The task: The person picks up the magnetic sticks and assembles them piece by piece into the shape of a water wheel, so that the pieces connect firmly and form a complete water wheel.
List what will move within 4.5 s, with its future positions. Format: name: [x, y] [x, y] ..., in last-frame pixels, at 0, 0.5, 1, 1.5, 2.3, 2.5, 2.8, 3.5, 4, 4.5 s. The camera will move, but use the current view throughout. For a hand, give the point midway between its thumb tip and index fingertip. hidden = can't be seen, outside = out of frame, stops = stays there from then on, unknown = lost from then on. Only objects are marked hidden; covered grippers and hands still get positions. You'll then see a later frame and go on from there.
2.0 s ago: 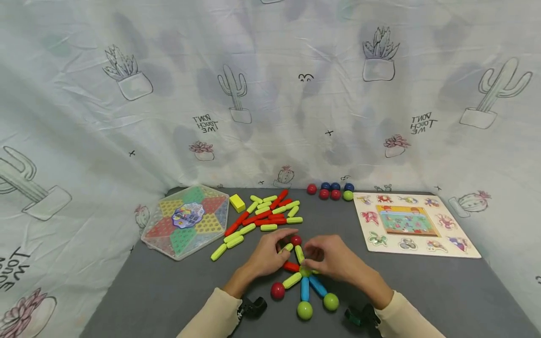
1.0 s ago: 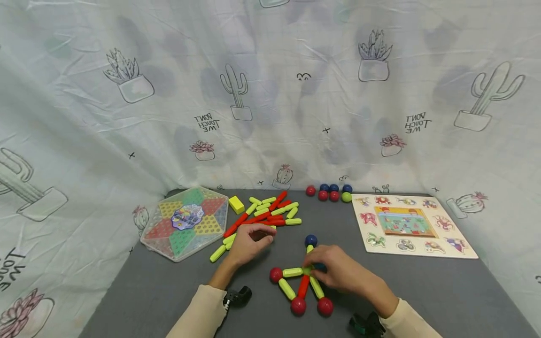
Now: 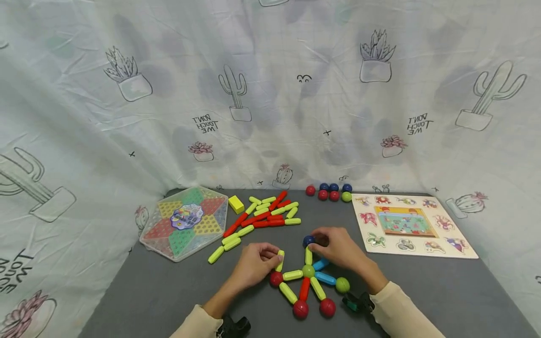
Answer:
magnetic water wheel assembly: [309, 272] [307, 275] [302, 276] [303, 271] [297, 267] [296, 267] [297, 267] [299, 267] [295, 268] [293, 269]
yellow-green magnetic stick: [288, 293] [288, 297] [286, 299] [306, 302] [302, 296] stops
yellow-green magnetic stick: [280, 261] [280, 261] [277, 265] [281, 281] [275, 280] [274, 280] [275, 280] [276, 284] [273, 284] [272, 285]
yellow-green magnetic stick: [216, 254] [216, 254] [216, 254] [216, 254] [219, 261] [225, 264] [237, 251] [272, 251] stops
left hand: [279, 260] [282, 270] [280, 258] [266, 269] [218, 262] [223, 267] [236, 254] [273, 251] [272, 251] [269, 248]
right hand: [307, 244] [288, 252] [296, 274] [303, 275] [296, 270] [295, 270] [294, 270] [299, 244] [284, 245] [277, 249]

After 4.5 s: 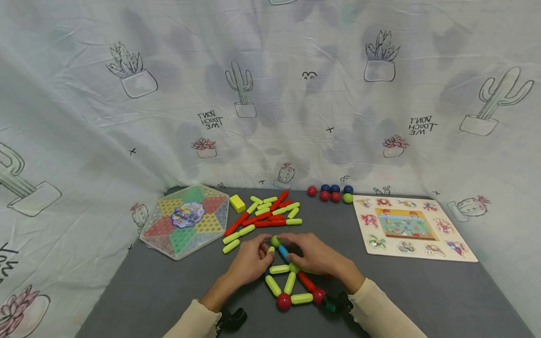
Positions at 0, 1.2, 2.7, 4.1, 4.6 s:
yellow-green magnetic stick: [302, 299] hidden [331, 277] hidden hidden
yellow-green magnetic stick: [273, 285] [313, 297] [313, 297] [320, 301] [331, 295]
yellow-green magnetic stick: [270, 251] [284, 285] [283, 287] [290, 300] [306, 301]
yellow-green magnetic stick: [231, 246] [231, 246] [275, 257] [275, 272] [282, 279]
left hand: [271, 248] [254, 265] [275, 257] [275, 258] [258, 255]
right hand: [278, 249] [301, 270] [290, 241] [295, 275] [301, 273]

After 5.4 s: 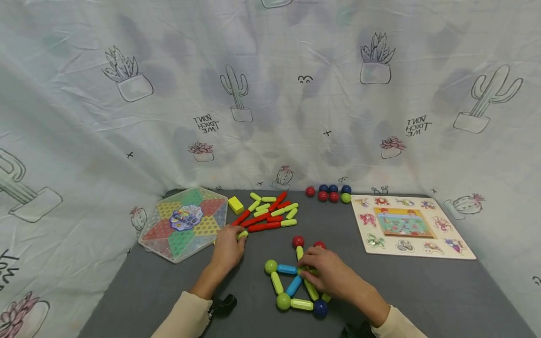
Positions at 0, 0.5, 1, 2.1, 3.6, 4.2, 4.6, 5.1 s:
yellow-green magnetic stick: [302, 304] [301, 304] [303, 304] [303, 304] hidden [328, 294] [328, 292] [329, 290]
yellow-green magnetic stick: [276, 283] [276, 283] [277, 285] [274, 289] hidden [305, 301] stops
yellow-green magnetic stick: [242, 235] [273, 248] [278, 248] [273, 257] hidden [280, 281] stops
yellow-green magnetic stick: [226, 239] [226, 239] [226, 239] [226, 239] [225, 239] [264, 243] [280, 248] [283, 251]
left hand: [242, 235] [272, 245] [278, 252] [278, 251] [224, 243] [261, 245] [277, 252] [279, 255]
right hand: [296, 276] [295, 276] [294, 260] [288, 272] unknown

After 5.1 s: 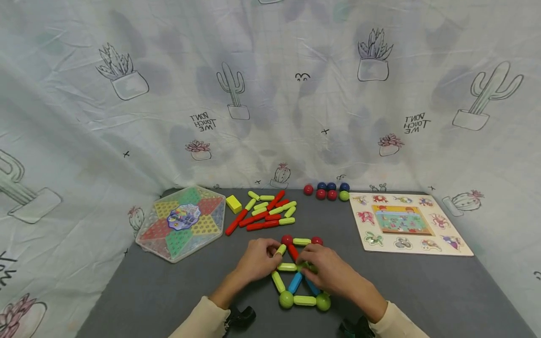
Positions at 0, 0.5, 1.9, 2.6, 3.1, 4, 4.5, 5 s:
yellow-green magnetic stick: [287, 221] [287, 221] [279, 218] [310, 255] stops
green magnetic ball: [344, 195] [344, 195] [344, 195] [344, 195] [343, 196] [312, 248] stops
left hand: [277, 254] [279, 250] [280, 220] [312, 261] [312, 263] [311, 264] [304, 254] [261, 227]
right hand: [296, 273] [313, 245] [321, 240] [322, 238] [343, 196] [311, 247] [328, 230] [326, 233]

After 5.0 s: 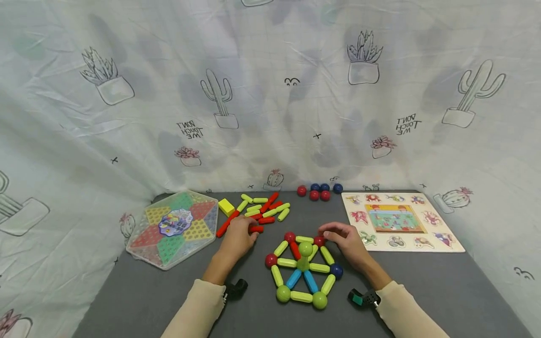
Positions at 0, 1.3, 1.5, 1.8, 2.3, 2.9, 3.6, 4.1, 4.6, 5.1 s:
yellow-green magnetic stick: [327, 255] [326, 268] stops
yellow-green magnetic stick: [328, 284] [323, 299] stops
yellow-green magnetic stick: [301, 297] [293, 308] stops
yellow-green magnetic stick: [277, 276] [271, 283] stops
yellow-green magnetic stick: [304, 259] [301, 269] stops
green magnetic ball: [305, 249] [302, 259] stops
red magnetic stick: [256, 229] [290, 237] stops
red magnetic stick: [266, 221] [266, 221] [266, 221] [266, 221] [266, 221] [267, 221] [267, 221] [293, 246] [296, 241] [295, 242]
red magnetic ball: [325, 195] [325, 196] [324, 198] [307, 211] [289, 228] stops
left hand: [255, 230] [290, 243] [290, 243] [289, 243] [290, 245] [273, 227] [268, 222] [289, 241] [295, 242] [280, 253]
right hand: [321, 233] [324, 195] [321, 198] [305, 210] [289, 228] [304, 236] stops

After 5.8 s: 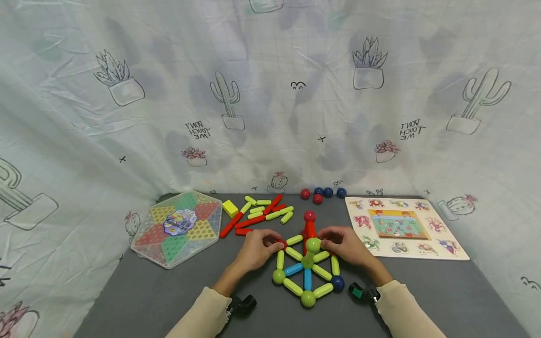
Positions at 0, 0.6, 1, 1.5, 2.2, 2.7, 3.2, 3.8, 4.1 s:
magnetic water wheel assembly: [308, 263] [308, 263] [308, 262] [311, 274] stops
yellow-green magnetic stick: [335, 266] [335, 266] [335, 266] [338, 290] stops
yellow-green magnetic stick: [323, 290] [323, 290] [323, 290] [316, 308] stops
yellow-green magnetic stick: [294, 240] [294, 240] [294, 240] [306, 248] stops
yellow-green magnetic stick: [310, 255] [310, 255] [310, 255] [313, 268] stops
green magnetic ball: [314, 245] [312, 245] [313, 245] [317, 258] stops
red magnetic stick: [309, 227] [309, 227] [309, 227] [323, 239] stops
red magnetic stick: [311, 231] [311, 231] [311, 230] [321, 244] stops
red magnetic stick: [243, 232] [246, 233] [269, 232] [290, 239] [293, 241] stops
red magnetic ball: [309, 217] [310, 217] [310, 216] [325, 229] stops
red magnetic ball: [318, 199] [318, 199] [318, 199] [318, 199] [316, 200] [304, 221] [295, 231] stops
left hand: [280, 245] [242, 236] [270, 236] [290, 245] [294, 249] [294, 249] [294, 249] [294, 250] [286, 238]
right hand: [317, 242] [317, 241] [317, 242] [332, 256] [315, 201] [304, 220] [295, 229] [315, 223] [325, 222]

